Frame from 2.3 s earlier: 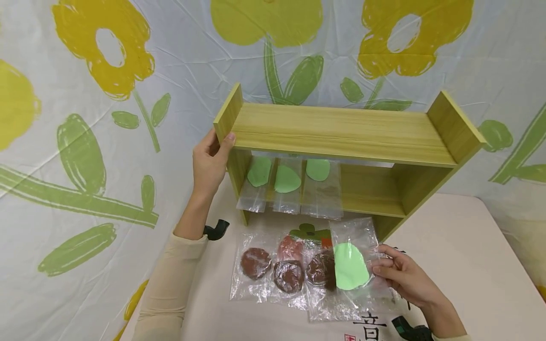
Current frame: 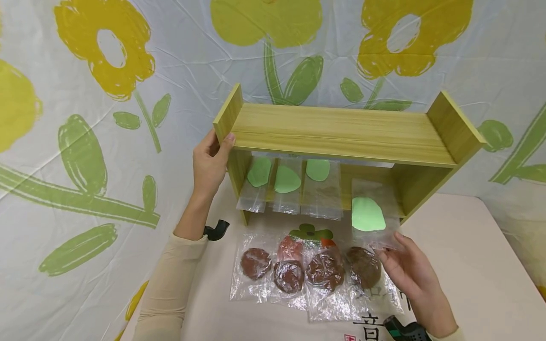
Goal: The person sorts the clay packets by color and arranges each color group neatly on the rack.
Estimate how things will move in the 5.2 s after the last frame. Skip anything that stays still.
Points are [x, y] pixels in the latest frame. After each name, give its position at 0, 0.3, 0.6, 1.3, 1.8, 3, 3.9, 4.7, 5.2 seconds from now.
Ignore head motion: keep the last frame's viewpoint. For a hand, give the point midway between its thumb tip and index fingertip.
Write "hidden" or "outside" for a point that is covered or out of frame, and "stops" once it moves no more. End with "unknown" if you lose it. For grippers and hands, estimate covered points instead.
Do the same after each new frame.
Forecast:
green clay packet: [374, 214] [372, 207] [373, 203] [372, 198] [371, 193] stops
right hand: [394, 231] [393, 230] [388, 237] [377, 233] [373, 227] [378, 239] [394, 257] [390, 266] [381, 267]

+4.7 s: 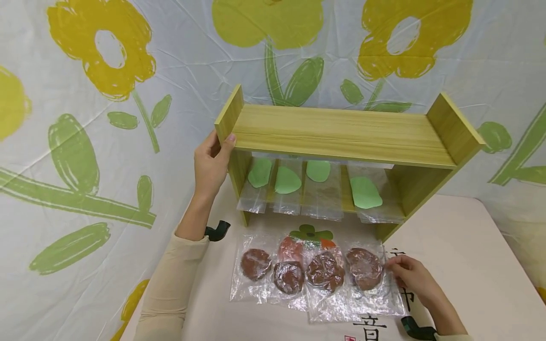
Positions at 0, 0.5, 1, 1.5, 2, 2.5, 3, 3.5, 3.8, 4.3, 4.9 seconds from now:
brown clay packet: [369, 276] [369, 275] [367, 273] [366, 270] [337, 275] [323, 279] [324, 267] [320, 234] [320, 198] [311, 119] [273, 111]
right hand: [391, 268] [382, 270] [382, 270] [381, 264] [354, 268] [341, 275] [343, 257] [342, 226] [338, 192] [329, 119] [284, 108]

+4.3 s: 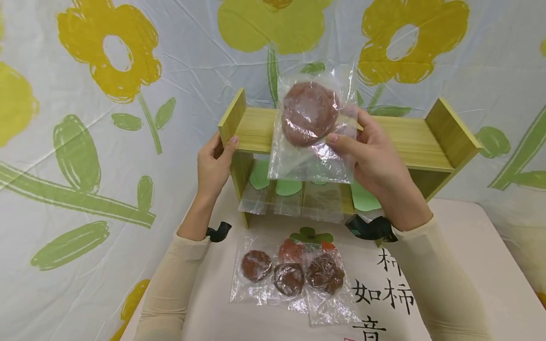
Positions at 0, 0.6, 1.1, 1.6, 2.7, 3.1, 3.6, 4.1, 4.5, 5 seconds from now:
brown clay packet: [313, 122] [276, 114] [269, 124] [270, 131] stops
cracked brown clay packet: [328, 279] [328, 279] [328, 279] [328, 279] [328, 279] [328, 279] [328, 279] [328, 279] [328, 279] [312, 293]
right hand: [330, 122] [287, 111] [279, 118] [313, 106] [342, 203] [346, 236] [349, 265] [347, 280] [346, 290] [343, 295]

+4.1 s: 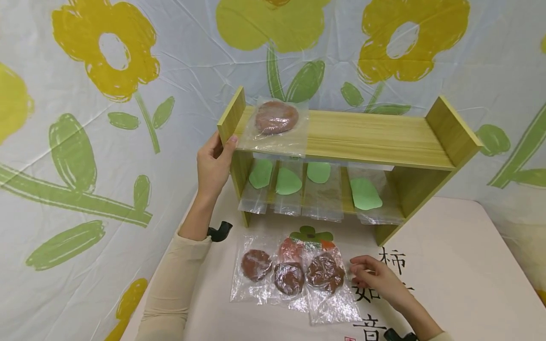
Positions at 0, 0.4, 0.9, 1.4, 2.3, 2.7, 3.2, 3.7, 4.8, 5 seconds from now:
cracked brown clay packet: [328, 278] [328, 278] [327, 278] [327, 277] [328, 276] [327, 276] [326, 275] [325, 279] [342, 254] [349, 240]
right hand: [354, 267] [352, 277] [350, 281] [351, 279] [346, 279] [345, 283] [346, 282] [345, 280] [367, 253] [374, 242]

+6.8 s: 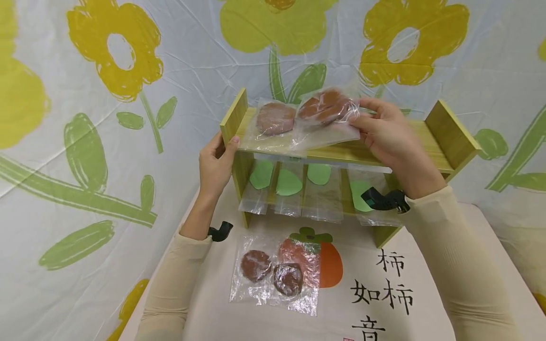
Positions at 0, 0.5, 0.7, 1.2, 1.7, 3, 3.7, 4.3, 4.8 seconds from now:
right hand: [347, 110] [351, 107] [353, 107] [371, 100] [379, 145] [346, 253] [333, 271] [326, 269] [319, 269]

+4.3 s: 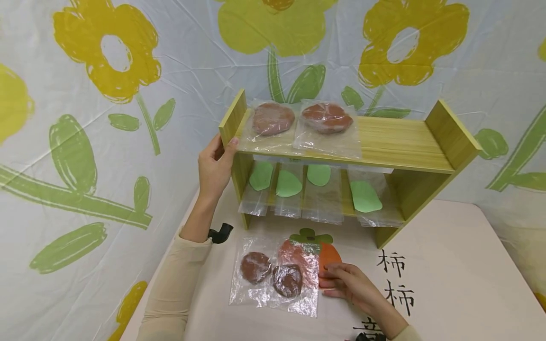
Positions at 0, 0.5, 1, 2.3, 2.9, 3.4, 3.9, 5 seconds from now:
brown clay packet: [293, 278] [290, 277] [288, 277] [291, 273] [292, 272] [301, 272] [306, 276] [370, 215]
right hand: [327, 270] [320, 269] [313, 269] [302, 279] [304, 277] [313, 280] [317, 282] [385, 227]

